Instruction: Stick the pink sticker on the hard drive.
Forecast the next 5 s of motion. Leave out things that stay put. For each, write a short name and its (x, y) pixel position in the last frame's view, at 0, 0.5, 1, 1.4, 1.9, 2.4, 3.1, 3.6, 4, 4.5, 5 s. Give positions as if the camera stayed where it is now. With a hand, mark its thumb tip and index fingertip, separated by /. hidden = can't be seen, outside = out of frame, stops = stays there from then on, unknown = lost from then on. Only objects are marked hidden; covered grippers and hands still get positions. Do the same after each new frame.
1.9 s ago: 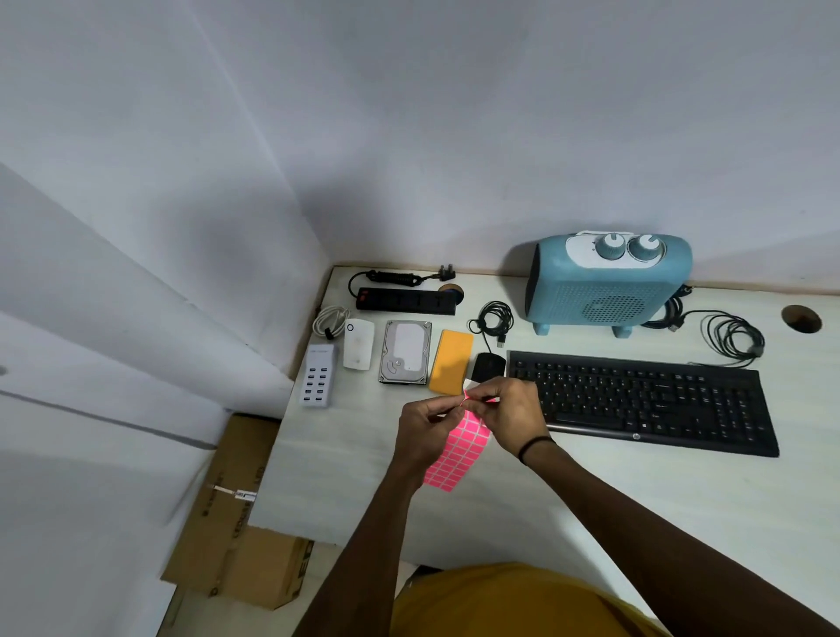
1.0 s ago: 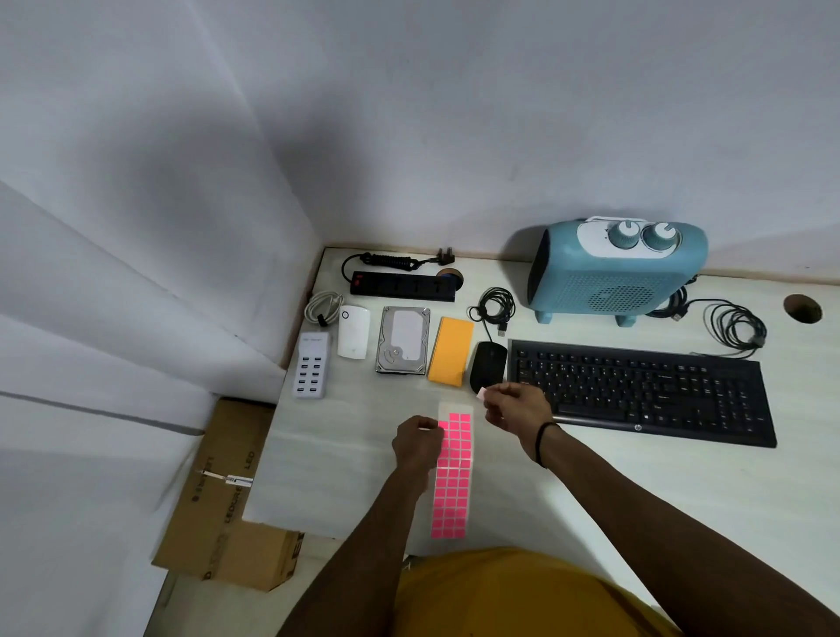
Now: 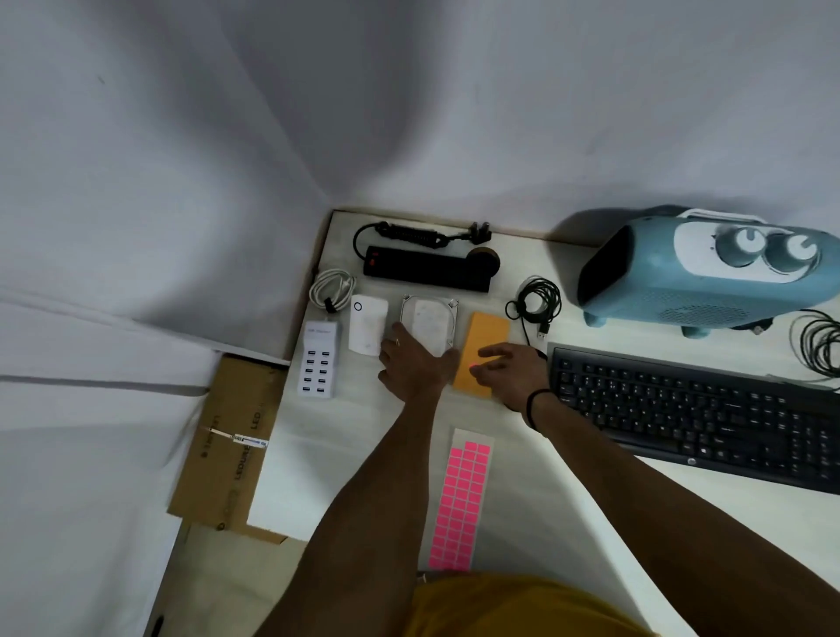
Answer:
silver hard drive: (428, 334) (434, 329) (437, 319) (468, 304) (503, 323) (495, 312) (444, 349) (420, 354) (429, 342) (423, 341) (422, 343)
small pink sticker: (492, 399) (488, 378) (491, 355) (514, 371) (531, 396) (524, 397) (461, 394) (427, 389) (432, 374) (423, 375) (424, 376)
left hand: (457, 353)/(399, 333) (457, 351)/(402, 332) (432, 333)/(418, 324) (467, 330)/(446, 316) (502, 357)/(476, 334) (499, 360)/(461, 316) (428, 387)/(422, 351) (404, 377)/(393, 350) (413, 361)/(408, 336) (406, 356)/(403, 350) (412, 360)/(405, 354)
right hand: (471, 369)/(478, 357) (488, 379)/(492, 373) (492, 364)/(491, 359) (516, 377)/(554, 343) (520, 402)/(571, 366) (523, 396)/(541, 398) (483, 389)/(482, 402) (440, 388)/(442, 389) (440, 375)/(440, 378) (433, 377)/(437, 379) (434, 375)/(440, 371)

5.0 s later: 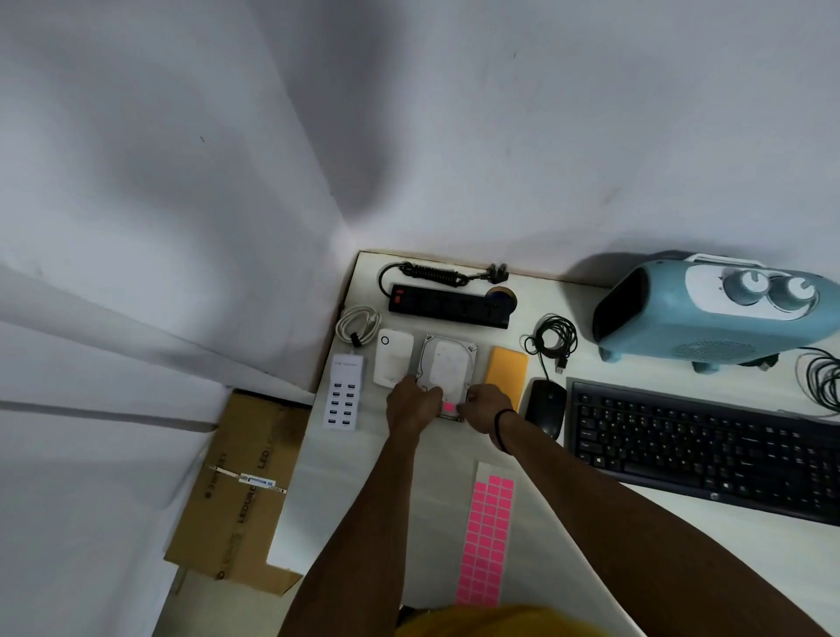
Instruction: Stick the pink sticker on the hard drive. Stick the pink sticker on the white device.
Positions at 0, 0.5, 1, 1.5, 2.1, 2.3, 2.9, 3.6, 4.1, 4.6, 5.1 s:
pink sticker sheet: (486, 536) (486, 536) (488, 545) (518, 529) (524, 513) (520, 518) (493, 545) stops
small white device with ring mark: (392, 357) (392, 357) (392, 357) (392, 357) (392, 357) (392, 357) (392, 357) (393, 356) (407, 359) (485, 383) (504, 407)
small pink sticker: hidden hidden hidden hidden hidden (534, 472) (501, 471) (451, 388) (466, 368) (498, 365) (519, 386)
left hand: (438, 392)/(429, 387) (476, 452)/(468, 439) (484, 494)/(480, 488) (508, 480)/(497, 467) (521, 480)/(523, 468) (508, 488)/(509, 480) (462, 502)/(465, 507) (416, 359)/(374, 337) (436, 346)/(394, 339) (500, 388)/(472, 350) (523, 415)/(494, 367)
right hand: (459, 407)/(463, 403) (506, 472)/(498, 449) (539, 552)/(512, 492) (525, 475)/(522, 460) (534, 470)/(529, 471) (543, 472)/(540, 468) (501, 483)/(498, 476) (452, 393)/(454, 386) (466, 372)/(466, 368) (499, 369)/(533, 347) (522, 390)/(570, 362)

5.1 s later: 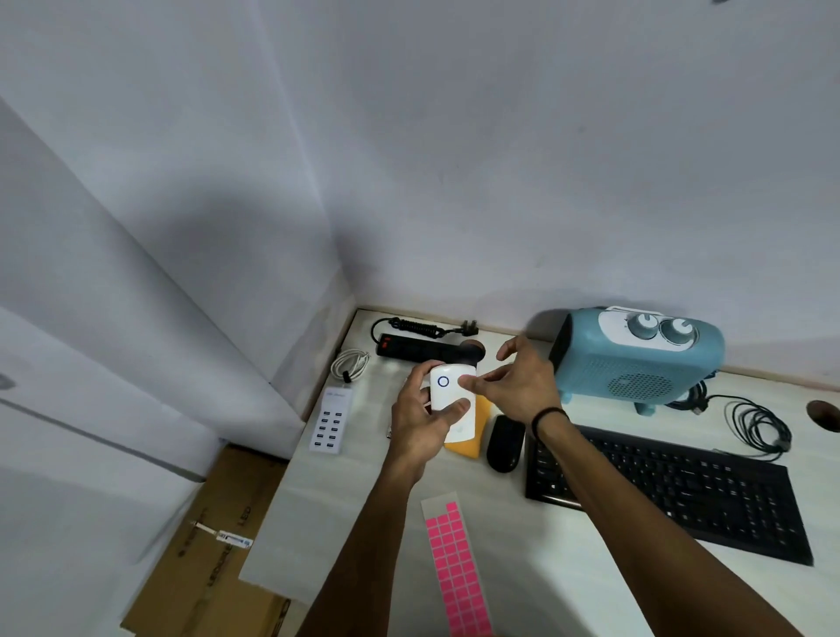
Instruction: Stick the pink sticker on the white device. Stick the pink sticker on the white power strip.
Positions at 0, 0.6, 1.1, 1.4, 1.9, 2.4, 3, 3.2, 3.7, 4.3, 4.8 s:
pink sticker sheet: (457, 567) (457, 567) (457, 567) (457, 567) (457, 567) (457, 567) (457, 567) (461, 576) (457, 575) (442, 487) (448, 491)
small white device with ring mark: (453, 402) (436, 405) (415, 424) (384, 420) (376, 399) stops
small pink sticker: (462, 381) (447, 379) (424, 405) (393, 407) (385, 387) stops
small pink sticker: hidden hidden hidden hidden hidden hidden hidden hidden hidden (440, 428) (465, 438)
left hand: (465, 404)/(443, 366) (449, 379)/(438, 372) (407, 410)/(398, 401) (374, 406)/(373, 396) (366, 398)/(367, 379) (370, 396)/(361, 374) (436, 502)/(438, 494) (443, 540)/(439, 541) (437, 558)/(438, 540) (437, 456)/(436, 453) (450, 456)/(459, 449)
right hand: (461, 377)/(498, 360) (450, 383)/(454, 374) (425, 417)/(431, 411) (390, 425)/(390, 413) (389, 410)/(380, 400) (391, 404)/(396, 392) (466, 498)/(465, 486) (469, 528)/(477, 512) (454, 538)/(457, 545) (455, 452)/(463, 441) (464, 445)/(465, 431)

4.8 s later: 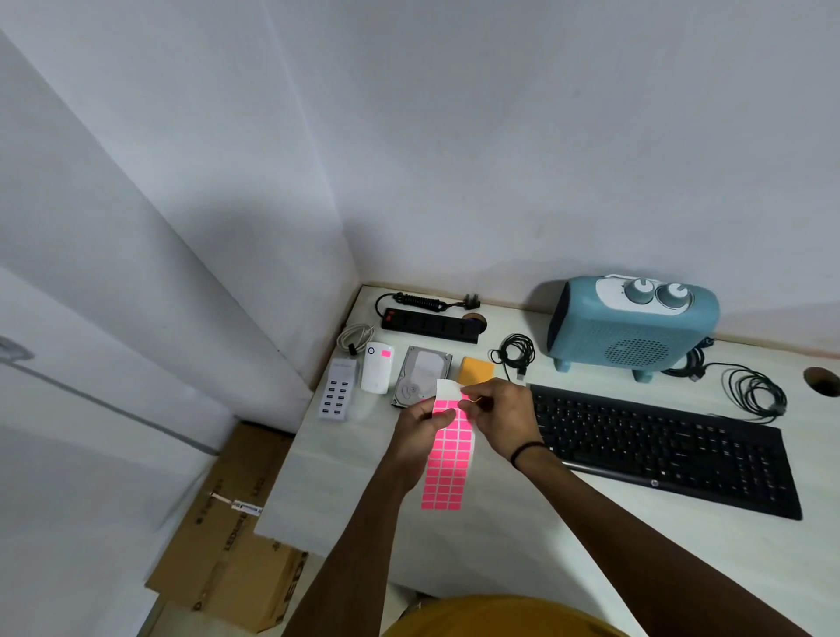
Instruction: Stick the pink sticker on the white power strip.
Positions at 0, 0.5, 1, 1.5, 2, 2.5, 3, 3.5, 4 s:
pink sticker sheet: (449, 448) (442, 466) (441, 504) (454, 522) stops
white USB power strip with cord: (337, 389) (337, 389) (337, 389) (337, 389) (340, 385) (334, 362) (359, 328) (455, 353) (471, 354)
small pink sticker: (465, 397) (465, 411) (477, 435) (445, 448) (396, 392) (411, 372) (408, 331) (456, 328) (472, 329)
left hand: (450, 414)/(459, 407) (448, 424)/(454, 420) (436, 466)/(440, 463) (406, 466)/(401, 461) (355, 396)/(333, 378) (346, 365)/(323, 352) (351, 328)/(367, 315) (447, 347)/(463, 335) (455, 350)/(470, 325)
right hand: (463, 403)/(464, 390) (465, 413)/(464, 409) (477, 439)/(476, 438) (444, 445)/(445, 443) (398, 394)/(401, 390) (412, 374)/(411, 370) (411, 336)/(415, 322) (453, 328)/(462, 325) (472, 322)/(502, 318)

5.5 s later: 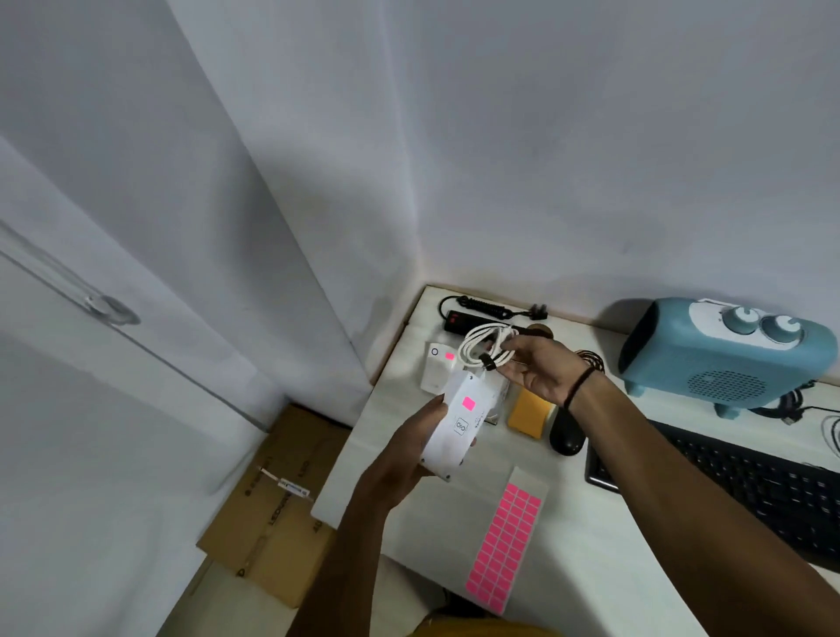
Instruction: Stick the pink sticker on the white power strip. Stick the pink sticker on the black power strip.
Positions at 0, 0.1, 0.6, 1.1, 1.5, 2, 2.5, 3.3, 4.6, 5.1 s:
pink sticker sheet: (507, 541) (507, 541) (507, 541) (507, 541) (507, 541) (507, 541) (507, 541) (540, 565) (533, 485) (525, 525)
white USB power strip with cord: (461, 420) (443, 419) (397, 368) (403, 368) (402, 373) stops
small pink sticker: hidden hidden hidden hidden hidden hidden hidden hidden (568, 437) (564, 468)
left hand: (447, 406)/(468, 402) (436, 406)/(441, 392) (410, 376)/(386, 360) (417, 371)/(390, 358) (418, 375)/(387, 360) (443, 375)/(424, 356) (515, 476)/(494, 453) (536, 521)/(519, 511) (556, 449)/(565, 438) (528, 491)/(527, 481)
right hand: (501, 351)/(497, 344) (482, 345)/(474, 339) (421, 314)/(425, 307) (422, 320)/(425, 314) (422, 319)/(428, 322) (445, 341)/(444, 335) (534, 490)/(525, 480) (539, 536)/(541, 503) (572, 441)/(571, 437) (563, 474)/(562, 471)

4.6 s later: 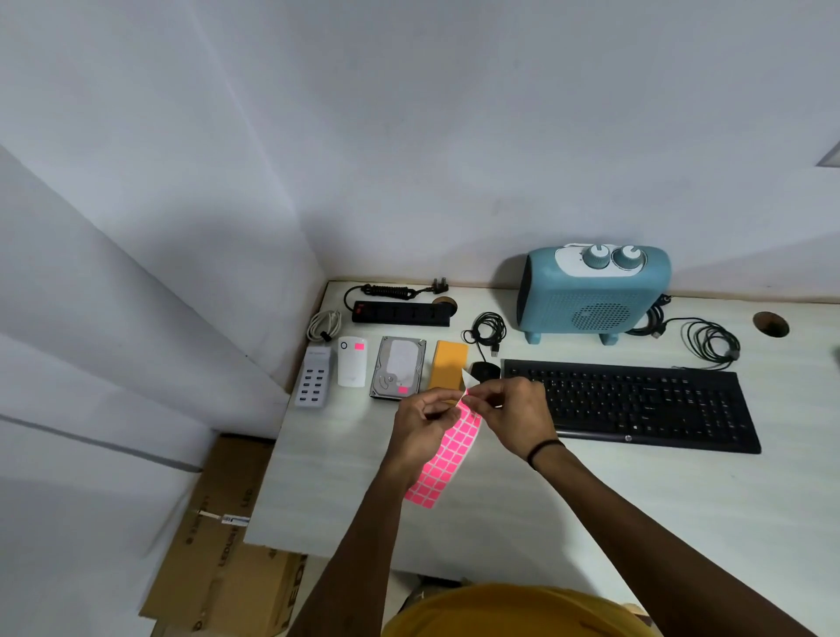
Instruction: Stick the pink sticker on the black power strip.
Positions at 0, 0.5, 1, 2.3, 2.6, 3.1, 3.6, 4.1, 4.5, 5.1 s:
pink sticker sheet: (446, 448) (453, 486) (437, 513) (437, 476) stops
black power strip with cord: (400, 314) (400, 314) (400, 314) (402, 310) (399, 309) (394, 272) (430, 320) (432, 324) (431, 318) (440, 320)
small pink sticker: (466, 395) (472, 424) (444, 429) hidden (439, 303) (436, 246) (434, 268) stops
left hand: (458, 409)/(463, 396) (448, 455)/(446, 446) (418, 462)/(414, 461) (400, 323)/(417, 287) (407, 321)/(413, 287) (400, 266)/(424, 252) (419, 279)/(467, 294) (422, 283)/(468, 299) (422, 280)/(465, 295) (438, 264)/(460, 277)
right hand: (469, 398)/(469, 394) (472, 430)/(470, 428) (444, 430)/(447, 430) (430, 311)/(428, 310) (444, 299)/(442, 299) (439, 248)/(439, 248) (432, 268)/(434, 265) (427, 265)/(441, 244) (429, 254)/(434, 263) (444, 266)/(428, 259)

